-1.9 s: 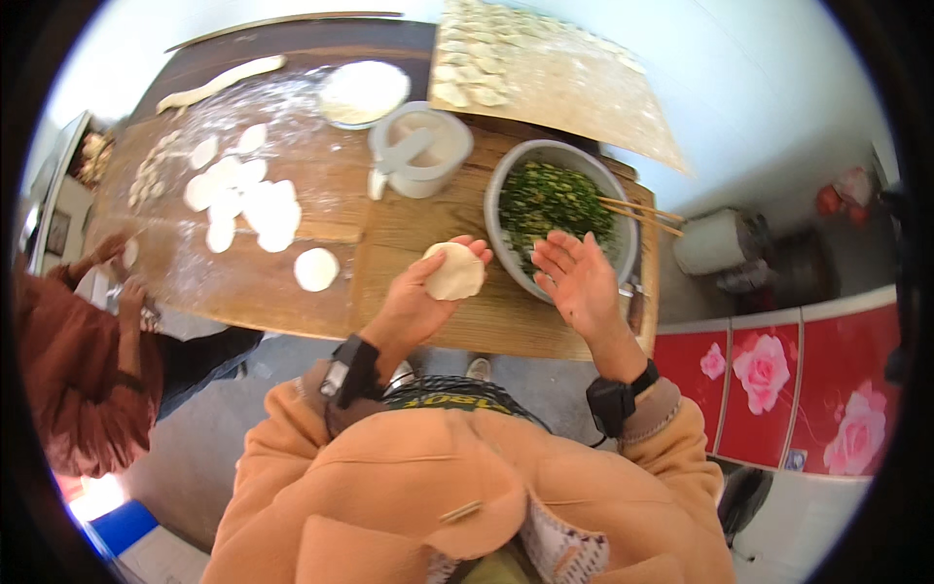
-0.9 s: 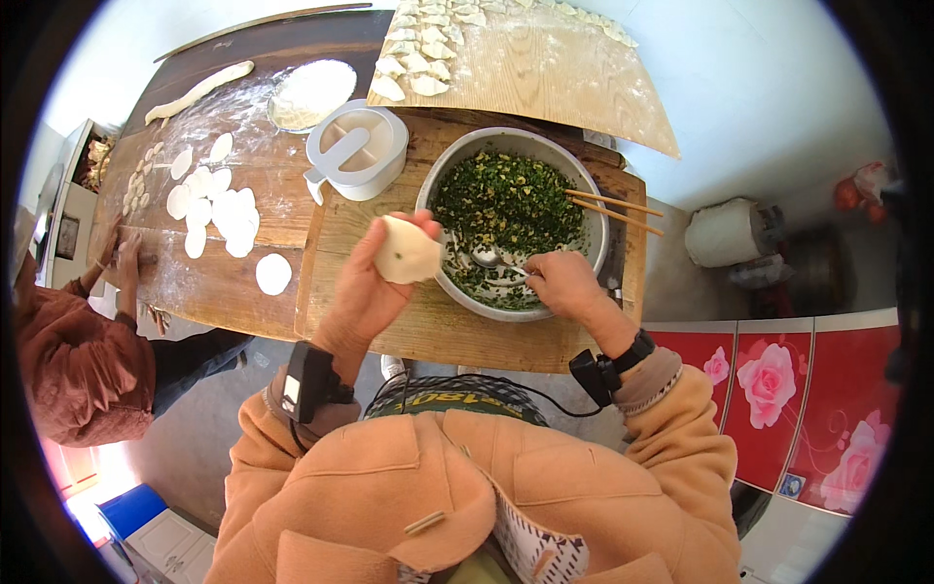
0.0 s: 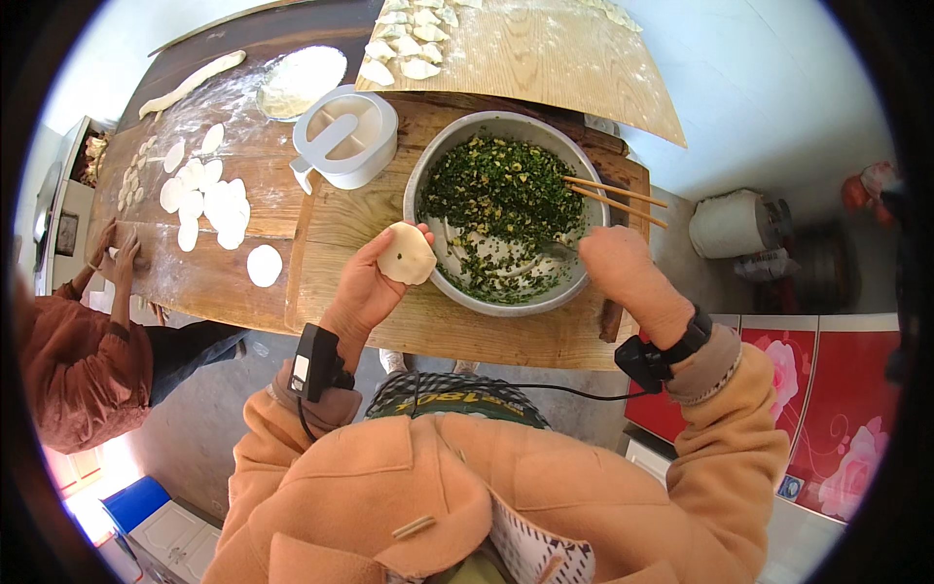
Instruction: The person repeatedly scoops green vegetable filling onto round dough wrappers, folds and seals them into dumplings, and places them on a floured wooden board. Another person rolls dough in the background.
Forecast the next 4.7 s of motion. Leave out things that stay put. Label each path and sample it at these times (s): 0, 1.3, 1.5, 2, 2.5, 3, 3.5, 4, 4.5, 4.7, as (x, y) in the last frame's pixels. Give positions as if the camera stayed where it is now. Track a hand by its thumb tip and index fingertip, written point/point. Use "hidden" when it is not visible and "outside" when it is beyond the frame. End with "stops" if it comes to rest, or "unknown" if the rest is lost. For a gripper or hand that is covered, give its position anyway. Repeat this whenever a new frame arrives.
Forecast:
round dough wrapper (dumpling): (406, 254) (409, 260) (409, 261) (407, 254) (457, 218) (442, 213) (407, 238) (406, 239) (415, 228) (441, 219)
metal spoon: (574, 251) (524, 244) (511, 271) (494, 279) (508, 222) (529, 243) (528, 277) (491, 274) (496, 227) (485, 235)
left hand: (386, 229)/(412, 224) (389, 232)/(413, 228) (389, 233)/(413, 229) (384, 233)/(409, 221) (423, 194)/(455, 184) (412, 193)/(445, 185) (379, 219)/(409, 206) (379, 222)/(411, 210) (378, 205)/(419, 195) (394, 189)/(447, 185)
right hand: (592, 262)/(585, 262) (557, 256)/(535, 246) (550, 276)/(530, 271) (522, 292)/(503, 285) (535, 257)/(519, 229) (569, 278)/(549, 242) (554, 286)/(539, 281) (519, 284)/(498, 276) (521, 251)/(501, 227) (522, 268)/(500, 235)

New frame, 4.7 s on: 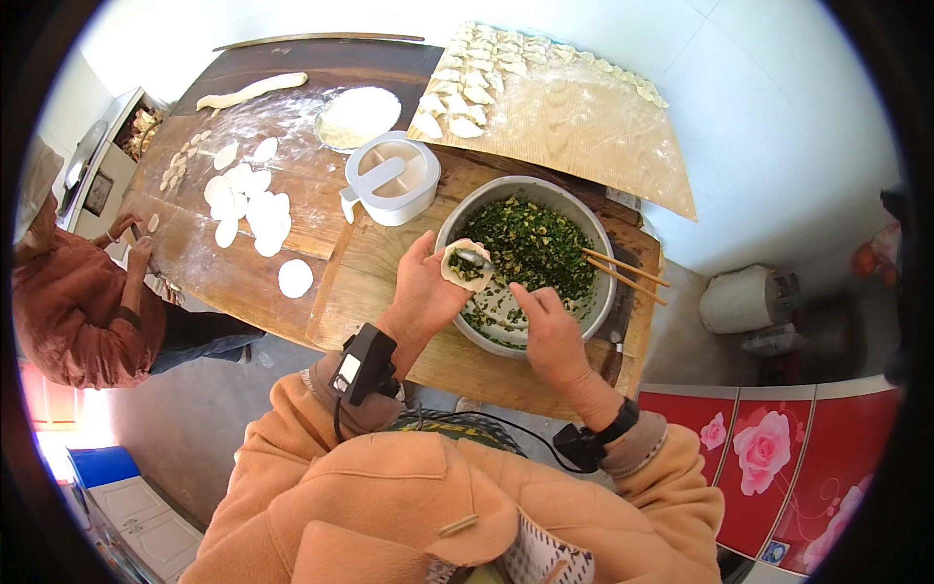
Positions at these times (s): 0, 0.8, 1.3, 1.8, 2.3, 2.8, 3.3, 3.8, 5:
round dough wrapper (dumpling): (467, 266) (483, 287) (479, 280) (480, 281) (489, 293) (487, 296) (483, 299) (481, 298) hidden
metal spoon: (504, 285) hidden hidden hidden hidden (560, 291) stops
left hand: (431, 232)/(476, 236) (460, 249)/(502, 259) (492, 276)/(508, 264) (466, 255)/(499, 258) (476, 265)/(506, 273) (493, 294)/(513, 268) (502, 317)/(505, 261) (499, 323)/(498, 272) (471, 263)/(508, 282)
right hand: (532, 319)/(517, 286) (507, 315)/(507, 308) (495, 274)/(495, 269) (503, 289)/(501, 284) (509, 292)/(510, 283) (507, 292)/(512, 287) (507, 295)/(510, 285) (494, 303)/(503, 297) (478, 315)/(473, 290)

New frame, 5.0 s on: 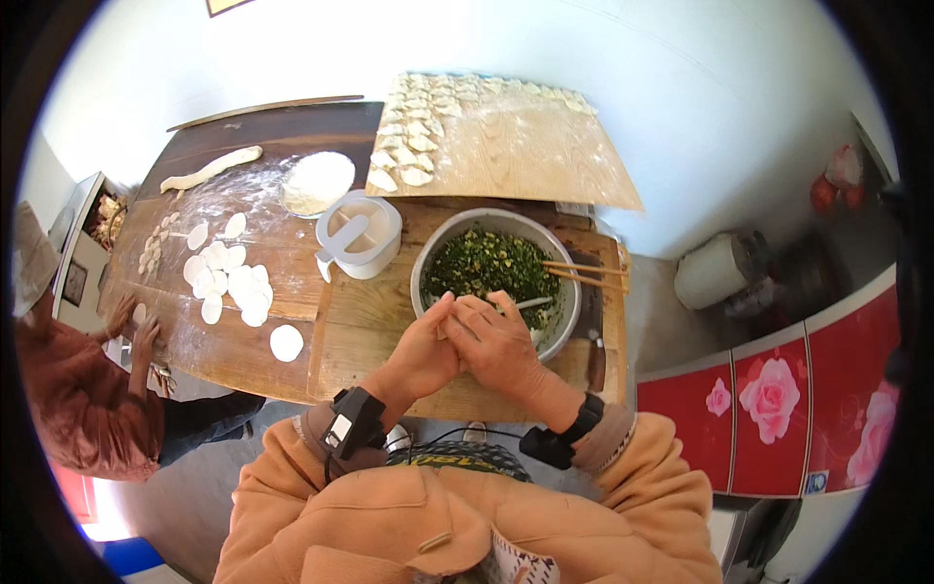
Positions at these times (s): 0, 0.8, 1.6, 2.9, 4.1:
round dough wrapper (dumpling): hidden (676, 302) (571, 119) hidden hidden
left hand: (444, 295)/(480, 306) (616, 348)/(630, 352) (592, 374)/(589, 366) (516, 419)/(522, 405) (406, 306)/(410, 304)
right hand: (460, 339)/(451, 319) (688, 287)/(666, 285) (575, 123)/(569, 115) (636, 195)/(633, 195) (553, 328)/(550, 329)

